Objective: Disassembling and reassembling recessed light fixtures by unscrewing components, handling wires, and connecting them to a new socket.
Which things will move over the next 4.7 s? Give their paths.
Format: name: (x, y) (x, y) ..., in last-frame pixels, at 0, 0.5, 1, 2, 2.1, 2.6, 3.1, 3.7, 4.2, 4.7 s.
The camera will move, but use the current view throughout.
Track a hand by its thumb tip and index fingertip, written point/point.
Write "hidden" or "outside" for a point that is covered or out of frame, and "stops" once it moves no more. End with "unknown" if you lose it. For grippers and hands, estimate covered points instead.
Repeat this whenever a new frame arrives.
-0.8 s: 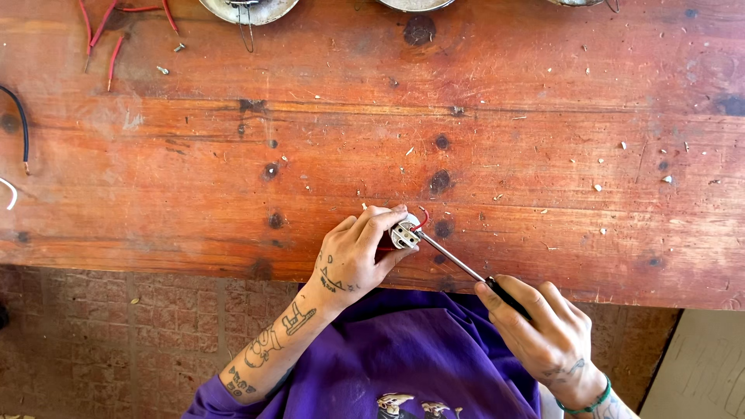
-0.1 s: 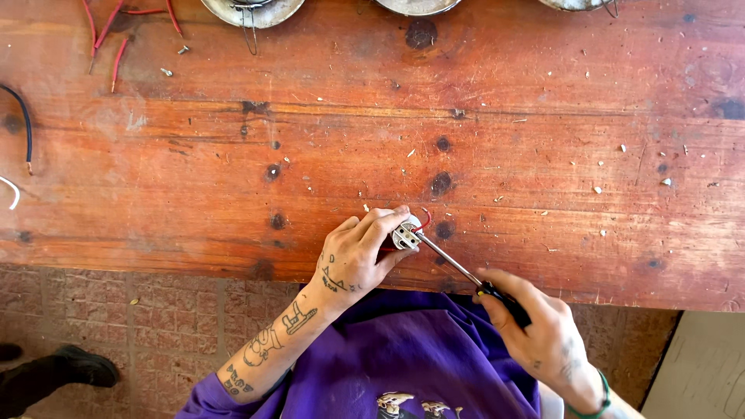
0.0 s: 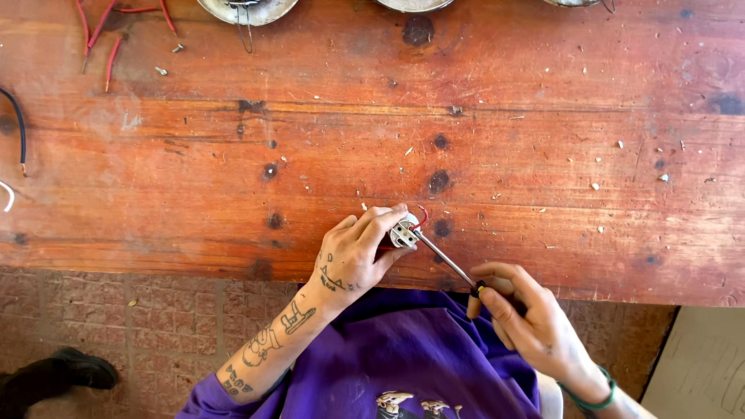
right hand: (487, 296)/(475, 271) (498, 297)/(473, 296) (484, 290)/(478, 271) (477, 293)/(469, 264) (474, 297)/(463, 263) (487, 295)/(470, 265) (490, 290)/(481, 270) (477, 291)/(469, 264) (485, 290)/(445, 286) (484, 291)/(474, 269)

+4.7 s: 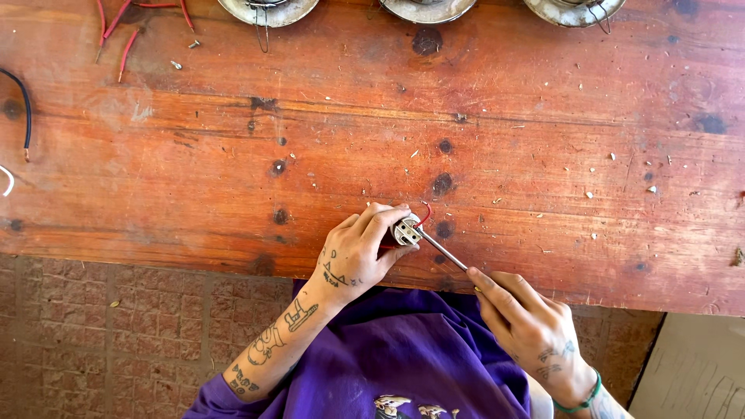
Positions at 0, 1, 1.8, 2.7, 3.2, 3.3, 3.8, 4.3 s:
black and yellow screwdriver: (478, 280) (480, 293) (518, 196) stops
short red wire: hidden hidden hidden (450, 267) (435, 267) (436, 262) (434, 255) (428, 251)
left hand: (417, 246)/(405, 208) (417, 246)/(411, 213) (395, 307)/(399, 258) (427, 262)/(410, 208) (414, 244)/(403, 214) (415, 244)/(402, 216) stops
right hand: (482, 291)/(474, 269) (483, 278)/(451, 269) (392, 302)/(391, 269) (466, 268)/(462, 257) (431, 270)/(437, 261) (432, 267)/(436, 258) (429, 258)/(432, 251) (417, 247)/(425, 242)

